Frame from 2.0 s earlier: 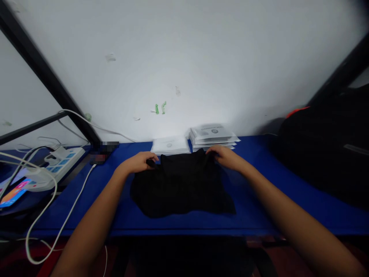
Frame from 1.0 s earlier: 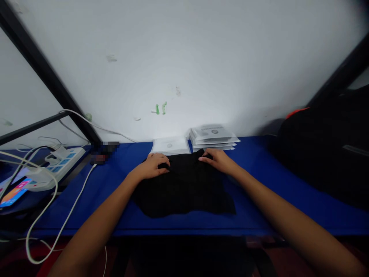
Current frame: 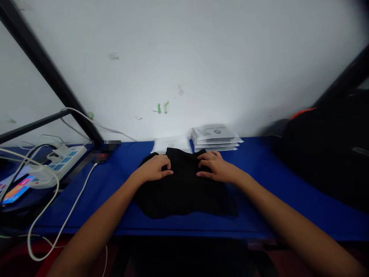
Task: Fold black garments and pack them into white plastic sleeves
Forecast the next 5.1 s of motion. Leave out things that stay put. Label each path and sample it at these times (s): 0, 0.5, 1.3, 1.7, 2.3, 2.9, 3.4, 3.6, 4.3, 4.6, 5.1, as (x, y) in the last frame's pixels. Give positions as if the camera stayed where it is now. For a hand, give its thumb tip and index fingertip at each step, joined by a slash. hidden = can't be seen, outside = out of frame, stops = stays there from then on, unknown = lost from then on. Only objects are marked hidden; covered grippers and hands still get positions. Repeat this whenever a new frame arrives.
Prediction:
white plastic sleeve: (216, 132) (216, 132) (216, 132) (216, 132) (213, 130) (212, 122) (182, 155) (179, 151) (175, 158) (176, 157) (180, 152)
left hand: (173, 172)/(169, 171) (172, 186)/(171, 184) (171, 187)/(170, 185) (180, 193)/(187, 171) (182, 198)/(187, 170) (191, 206)/(187, 164) (169, 155)/(170, 154) (164, 149)/(162, 146) (185, 171)/(187, 170) (182, 167)/(184, 169) (161, 148)/(162, 148)
right hand: (198, 174)/(200, 170) (199, 181)/(195, 174) (205, 185)/(210, 185) (219, 143)/(216, 134) (223, 143)/(217, 132) (223, 135)/(224, 125) (197, 161)/(193, 154) (202, 157)/(199, 157) (191, 170)/(186, 169) (192, 169)/(187, 171) (202, 155)/(201, 159)

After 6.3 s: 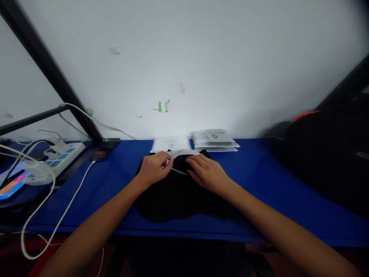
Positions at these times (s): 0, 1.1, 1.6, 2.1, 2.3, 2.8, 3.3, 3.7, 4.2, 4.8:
white plastic sleeve: (179, 155) (180, 157) (181, 155) (177, 151) (177, 155) (175, 150) (175, 149) (174, 145) (171, 143) (171, 143)
black garment: (181, 163) (186, 170) (184, 168) (181, 170) (182, 176) (181, 173) (181, 173) (180, 172) (182, 171) (184, 167)
left hand: (172, 158)/(170, 161) (180, 169)/(178, 172) (175, 167)/(177, 165) (160, 155)/(163, 154) (158, 153)/(161, 152) (160, 155)/(162, 153) (159, 151)/(159, 152) (163, 149)/(160, 143) (184, 185)/(190, 159) (164, 181)/(168, 166)
right hand: (190, 169)/(186, 163) (194, 168)/(189, 162) (193, 170)/(191, 167) (193, 178)/(188, 168) (195, 186)/(188, 174) (195, 185)/(187, 177) (195, 188)/(188, 178) (195, 187)/(187, 178) (198, 175)/(184, 173) (211, 163)/(206, 165)

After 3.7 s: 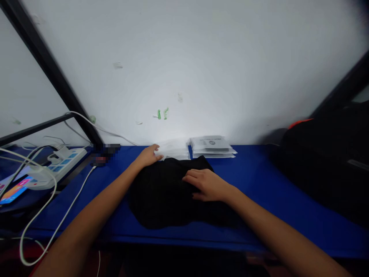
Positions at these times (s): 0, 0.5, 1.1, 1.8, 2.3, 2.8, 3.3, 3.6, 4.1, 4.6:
left hand: (162, 155)/(160, 149) (180, 191)/(187, 165) (162, 187)/(166, 171) (157, 184)/(164, 171) (161, 164)/(161, 165) (166, 172)/(162, 161) (148, 170)/(149, 165) (146, 168)/(149, 165) (149, 161)/(147, 161) (148, 173)/(150, 163)
right hand: (192, 193)/(184, 184) (194, 181)/(181, 179) (208, 169)/(202, 171) (201, 192)/(192, 174) (207, 190)/(192, 176) (204, 162)/(205, 155) (195, 172)/(194, 169) (194, 176)/(194, 173) stops

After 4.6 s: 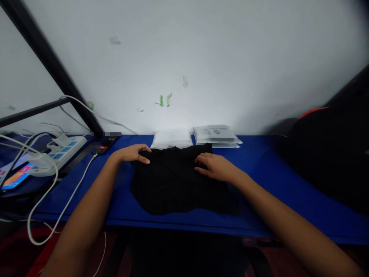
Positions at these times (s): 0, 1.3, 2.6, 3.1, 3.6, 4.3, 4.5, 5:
black garment: (175, 169) (181, 168) (178, 181) stops
white plastic sleeve: (215, 132) (215, 132) (210, 132) (177, 143) (178, 149) (182, 153) (175, 149) (182, 152)
left hand: (150, 161)/(151, 153) (168, 188)/(169, 180) (170, 165)/(165, 152) (174, 158)/(164, 137) (162, 144)/(162, 145) (172, 152)/(171, 154) (157, 141)/(157, 143) (175, 157)/(174, 158)
right hand: (196, 168)/(196, 165) (208, 178)/(208, 176) (223, 140)/(218, 133) (197, 153)/(190, 146) (199, 157)/(198, 159) (197, 163)/(196, 168) (209, 151)/(209, 154) (189, 165)/(189, 161)

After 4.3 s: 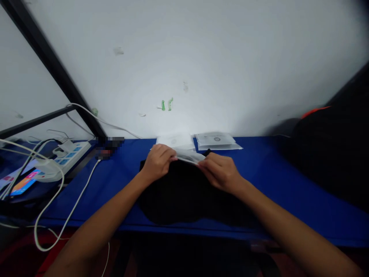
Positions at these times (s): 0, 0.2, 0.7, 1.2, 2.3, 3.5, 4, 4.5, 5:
white plastic sleeve: (186, 156) (179, 152) (186, 155) (185, 155) (185, 154) (174, 147) (177, 148) (175, 144) (177, 142)
black garment: hidden hidden hidden hidden (188, 161) (197, 164) (190, 179) (192, 187) (190, 182)
left hand: (175, 155)/(175, 157) (161, 145)/(160, 146) (179, 160)/(178, 160) unknown
right hand: (200, 165)/(200, 170) (212, 153)/(212, 157) (193, 167)/(193, 164) (197, 166)/(190, 167) (196, 166)/(192, 164) (202, 173)/(199, 162) (203, 200)/(191, 182) (196, 196)/(190, 185) (194, 189)/(187, 179)

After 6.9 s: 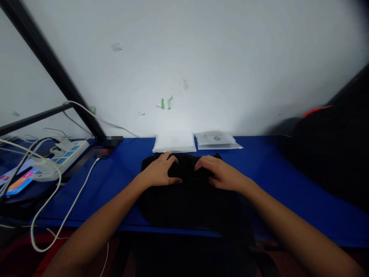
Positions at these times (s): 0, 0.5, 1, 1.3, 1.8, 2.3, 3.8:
left hand: (180, 180)/(178, 165) (166, 154)/(165, 158) (157, 157)/(164, 154) (162, 152)/(160, 158) (165, 166)/(166, 161) (172, 170)/(168, 166) (177, 167)/(183, 163)
right hand: (212, 177)/(196, 173) (213, 173)/(200, 170) (214, 174)/(200, 171) (212, 175)/(199, 172) (197, 181)/(200, 175) (201, 179)/(204, 179) (208, 164)/(205, 163)

